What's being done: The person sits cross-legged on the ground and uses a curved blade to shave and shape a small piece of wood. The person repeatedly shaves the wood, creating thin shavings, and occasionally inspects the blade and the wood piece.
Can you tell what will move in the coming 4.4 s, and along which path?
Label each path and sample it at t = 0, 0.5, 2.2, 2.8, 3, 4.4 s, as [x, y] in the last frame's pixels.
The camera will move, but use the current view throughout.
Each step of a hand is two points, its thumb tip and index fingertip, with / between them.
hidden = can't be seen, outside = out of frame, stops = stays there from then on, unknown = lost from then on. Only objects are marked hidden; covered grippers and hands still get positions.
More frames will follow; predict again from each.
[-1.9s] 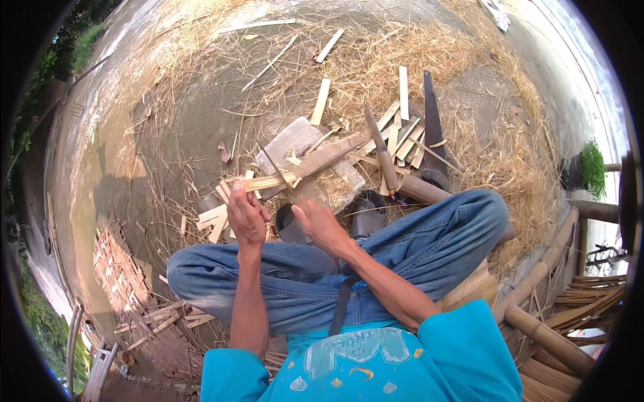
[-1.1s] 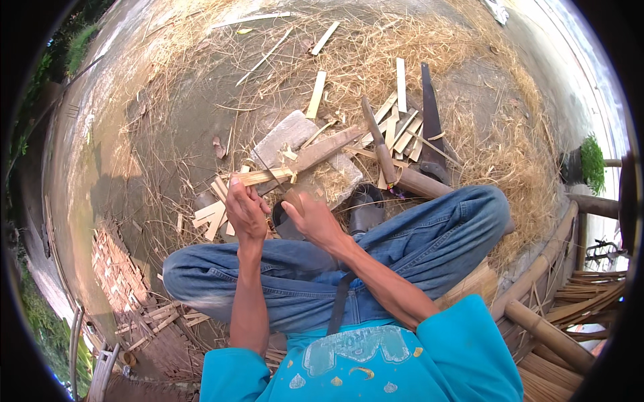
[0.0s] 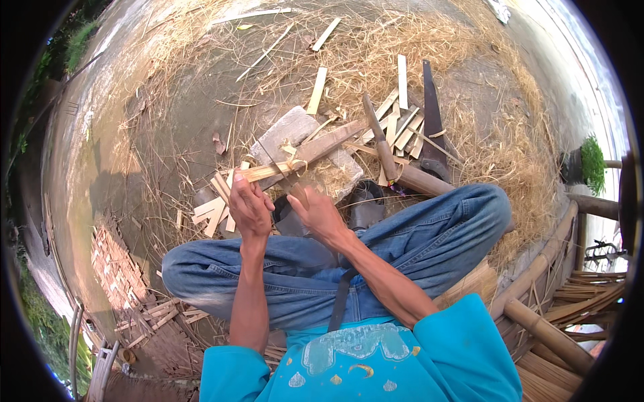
curved knife with wooden handle: [277, 168] [287, 168] [315, 137] [310, 152] [366, 98] [332, 126]
flat bamboo strip: [268, 171] [267, 170] [291, 144] [321, 141] [333, 152] [325, 187]
left hand: [235, 174]/[256, 188] [235, 174]/[257, 188] [300, 173]/[313, 171] [316, 182]/[325, 188] [317, 194]/[328, 202] [306, 149]/[308, 143]
right hand: [290, 199]/[304, 197] [296, 197]/[312, 195] [329, 170]/[338, 166] [342, 160]/[351, 160] [375, 130]/[382, 140] [322, 172]/[322, 175]

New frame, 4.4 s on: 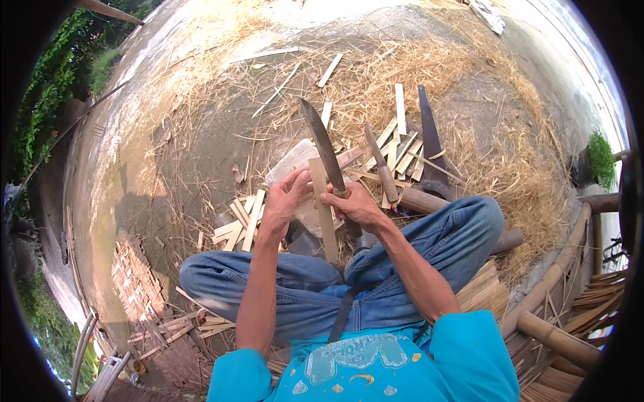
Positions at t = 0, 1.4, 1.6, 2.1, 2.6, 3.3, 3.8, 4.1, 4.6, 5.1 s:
curved knife with wooden handle: [328, 156] [272, 199] [286, 186] [276, 188] [290, 185] [308, 183] [317, 186] [315, 182] [277, 193] [287, 190]
flat bamboo strip: [324, 209] [272, 179] [267, 180] [268, 178] [271, 178] [273, 176] [269, 177] [265, 179] stops
left hand: [306, 176]/[309, 171] [246, 179]/[259, 190] [241, 179]/[255, 192] [241, 182]/[256, 193] [247, 179]/[262, 192] [248, 177]/[253, 175] [249, 172]/[252, 170] [244, 174]/[246, 169] stops
right hand: [321, 196]/[322, 199] [280, 211]/[291, 221] [289, 208]/[297, 219] [287, 217]/[297, 221] [300, 209]/[309, 217] [309, 209]/[318, 216] [326, 194]/[319, 212] [322, 197]/[319, 214] [284, 213]/[293, 224] [290, 212]/[300, 217]

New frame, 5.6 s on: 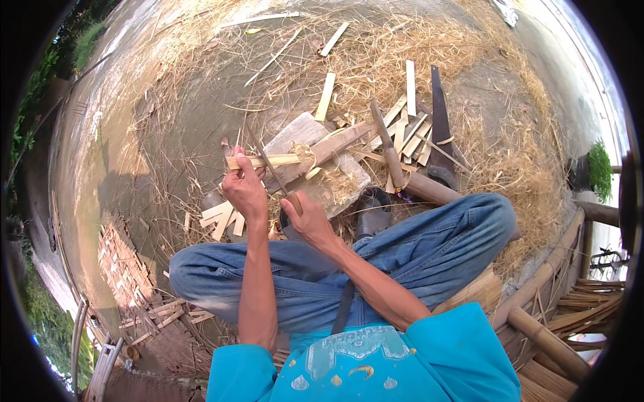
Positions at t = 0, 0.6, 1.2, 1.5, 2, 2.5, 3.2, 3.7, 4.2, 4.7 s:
curved knife with wooden handle: [271, 169] [299, 160] [304, 152] [390, 125] [397, 130] [382, 118] [350, 83] [327, 163] [330, 161] [332, 173]
flat bamboo strip: [263, 161] [259, 156] [299, 155] [302, 161] [238, 190] stops
flat bamboo strip: [325, 96] [325, 96] [325, 96] [325, 96] [325, 96] [325, 96] [330, 102] [301, 180] [298, 183] [257, 166]
left hand: [241, 154]/[238, 145] [266, 152]/[267, 143] [306, 168]/[309, 171] [304, 172]/[306, 177] [267, 184]/[247, 174] [353, 230]/[349, 228] [353, 219]/[350, 223] [273, 154]/[286, 155] [268, 156]/[280, 159] [221, 163]/[238, 145]
right hand: [290, 197]/[301, 204] [305, 190]/[309, 204] [336, 179]/[344, 177] [384, 157]/[388, 164] [386, 155]/[389, 164] [363, 133]/[362, 139] [337, 113]/[338, 112] [332, 203]/[333, 198] [328, 207]/[331, 202] [325, 207]/[332, 210]

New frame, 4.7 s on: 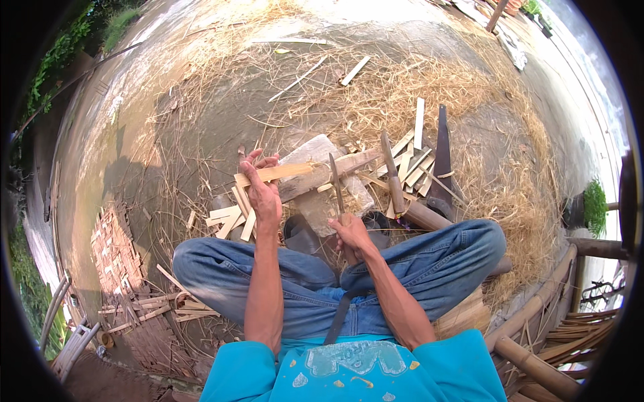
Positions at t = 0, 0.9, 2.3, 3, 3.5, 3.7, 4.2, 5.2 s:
curved knife with wooden handle: [338, 193] [308, 187] [352, 163] [329, 150] [336, 170] [331, 176] [305, 180] [289, 194]
flat bamboo strip: [274, 173] [289, 185] [309, 177] [304, 192] [295, 168] [292, 174] [295, 178] [297, 180]
left hand: [242, 164]/[258, 151] [270, 171]/[280, 191] [267, 171]/[297, 186] [290, 158]/[290, 153] [265, 157]/[266, 164] [263, 166]/[265, 175] [261, 173]/[280, 189] [258, 177]/[275, 191]
right hand: [328, 223]/[334, 227] [308, 212]/[313, 220] [333, 176]/[331, 180] [322, 181]/[328, 182] [338, 191]/[343, 203] [329, 195]/[330, 208] [306, 212]/[308, 227] [299, 216]/[305, 226]

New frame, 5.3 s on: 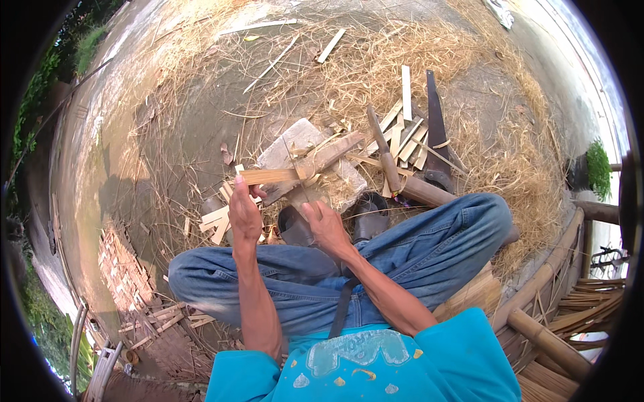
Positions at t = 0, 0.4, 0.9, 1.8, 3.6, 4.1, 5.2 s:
curved knife with wooden handle: [298, 176] [294, 174] [304, 170] [308, 175] [368, 137] [349, 144] [331, 134]
flat bamboo strip: [272, 176] [270, 177] [271, 176] [263, 168] [323, 183] [315, 216] [295, 168]
left hand: [235, 179]/[258, 188] [232, 180]/[256, 191] [233, 179]/[259, 190] [237, 167]/[243, 166] [323, 197]/[330, 207] [318, 184]/[320, 183] [295, 174]/[288, 159]
right hand: [299, 205]/[306, 216] [300, 207]/[309, 212] [305, 205]/[313, 213] [311, 203]/[318, 211] [350, 159]/[349, 165] [331, 174]/[332, 176] [312, 167]/[315, 172]

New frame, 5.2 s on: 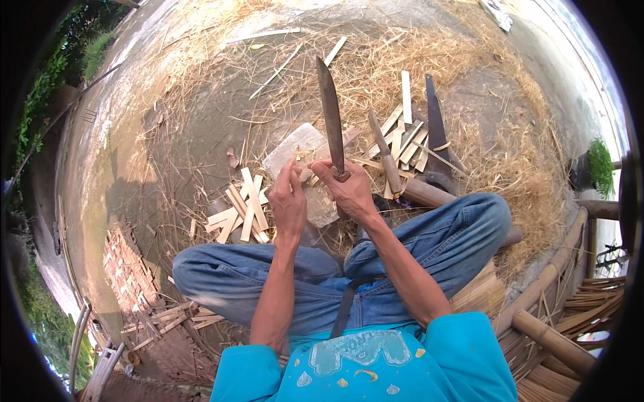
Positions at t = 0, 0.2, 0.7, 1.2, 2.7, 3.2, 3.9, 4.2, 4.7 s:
curved knife with wooden handle: [334, 136] [320, 172] [316, 172] [288, 178] [323, 160] [331, 146] [410, 104] [412, 96] [321, 158]
flat bamboo strip: [300, 169] [254, 183] [258, 175] [259, 170] [296, 181] [274, 194] [260, 150] [260, 150] hidden
flat bamboo strip: [406, 96] [406, 96] [406, 96] [406, 96] [406, 96] [406, 96] [406, 96] [401, 97] [279, 158]
left hand: [299, 174]/[293, 160] [243, 169]/[241, 161] [224, 174]/[232, 160] [234, 175]/[229, 160] [260, 168]/[279, 176] [230, 181]/[248, 186] [248, 189]/[245, 185] [260, 182]/[260, 180] [250, 141]/[254, 140]
right hand: [316, 166]/[319, 172] [315, 192]/[327, 209] [319, 202]/[329, 205] [288, 209]/[298, 214] [313, 195]/[328, 194] [321, 178]/[335, 178] [404, 126]/[416, 120] [399, 120]/[408, 119] [313, 196]/[315, 189]

